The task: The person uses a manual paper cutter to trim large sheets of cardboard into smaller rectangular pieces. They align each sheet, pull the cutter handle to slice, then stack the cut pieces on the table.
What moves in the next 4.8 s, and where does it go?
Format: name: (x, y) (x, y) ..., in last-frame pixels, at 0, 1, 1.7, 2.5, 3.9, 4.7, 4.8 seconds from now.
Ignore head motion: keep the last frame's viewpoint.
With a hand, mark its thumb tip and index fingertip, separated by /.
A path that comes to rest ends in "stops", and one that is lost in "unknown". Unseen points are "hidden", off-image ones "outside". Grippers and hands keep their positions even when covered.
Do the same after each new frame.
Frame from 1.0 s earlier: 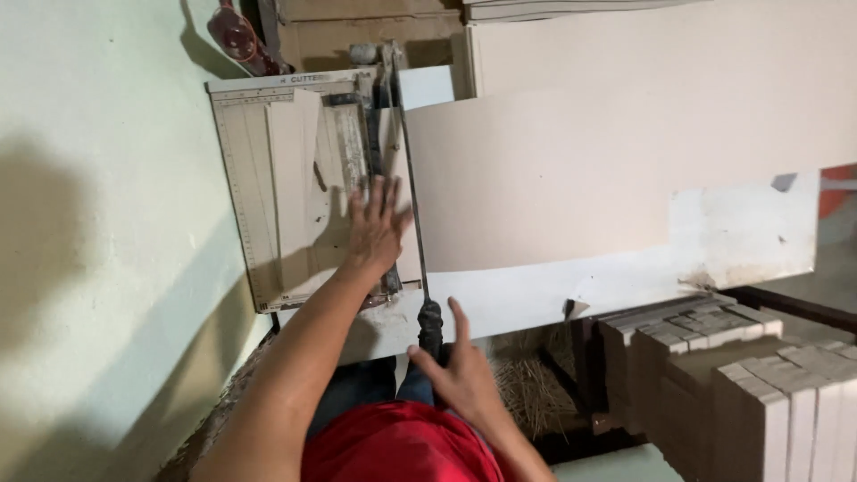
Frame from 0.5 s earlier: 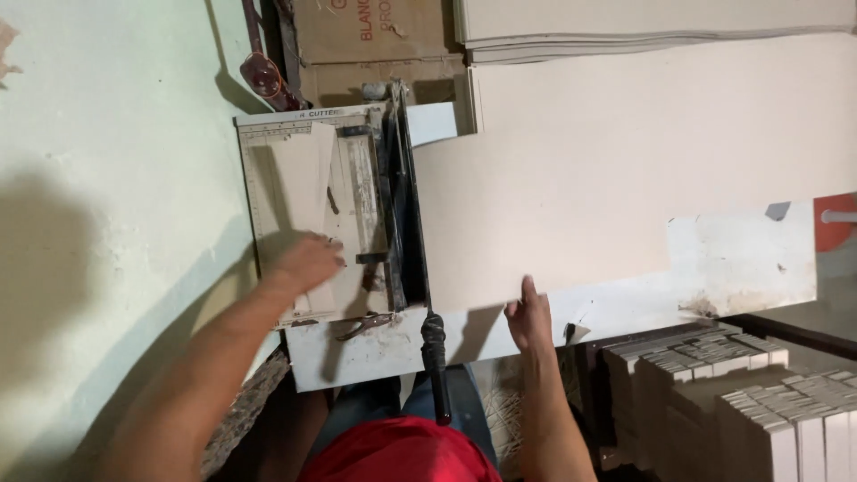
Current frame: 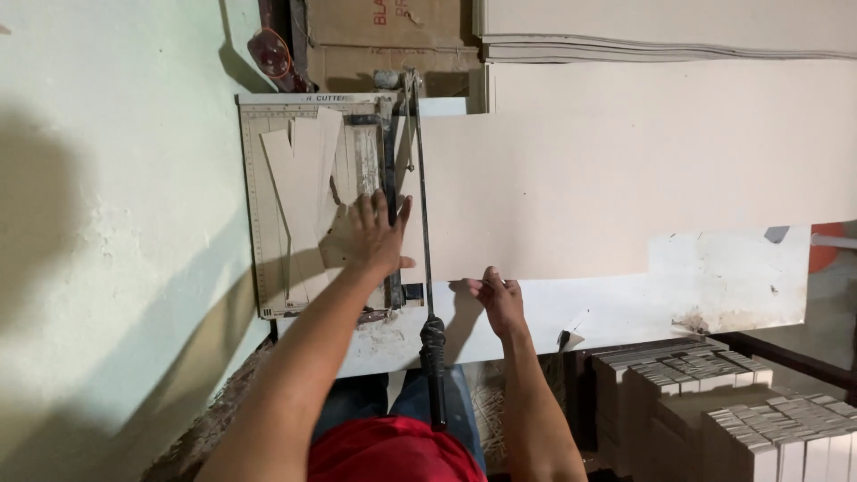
narrow cardboard strip: hidden (407, 210) (321, 177) (309, 191) hidden hidden hidden
narrow cardboard strip: hidden hidden hidden hidden (329, 187) (311, 188) (311, 188)
left hand: (411, 262)/(407, 202) (418, 279)/(417, 255) (330, 189)/(292, 158) (406, 243)/(402, 196) (361, 287)/(363, 288) (406, 267)/(396, 211) (405, 267)/(395, 210)
right hand: (491, 267)/(487, 278) (458, 313)/(462, 299) (490, 280)/(488, 288) (399, 346)/(440, 299) (522, 272)/(524, 285) (464, 288)/(461, 297) (430, 322)/(449, 294)

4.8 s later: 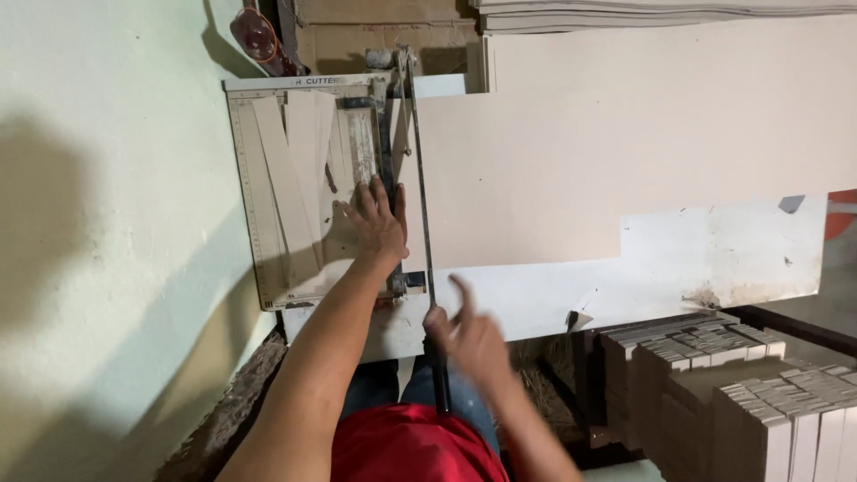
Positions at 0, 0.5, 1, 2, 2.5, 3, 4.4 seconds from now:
paper cutter blade arm with black handle: (435, 335) (428, 314) (435, 329) (435, 332) (436, 325) (427, 307) (431, 328)
large cardboard sheet: (512, 178) (521, 174) (521, 174) (500, 179) (500, 175) (508, 168) (488, 185)
narrow cardboard strip: hidden (403, 169) (402, 180) (300, 158) (303, 168) (303, 168) hidden
narrow cardboard strip: hidden hidden hidden hidden hidden (403, 164) (299, 180)
left hand: (406, 251)/(393, 193) (405, 250)/(400, 185) (396, 277)/(402, 256) (352, 188)/(332, 143) (404, 244)/(397, 184) (404, 244)/(399, 179) (414, 250)/(406, 185)
right hand: (433, 307)/(451, 277) (423, 330)/(435, 296) (429, 332)/(442, 297) (489, 261)/(488, 267) (417, 316)/(445, 282) (424, 329)/(436, 292) (484, 258)/(484, 271)

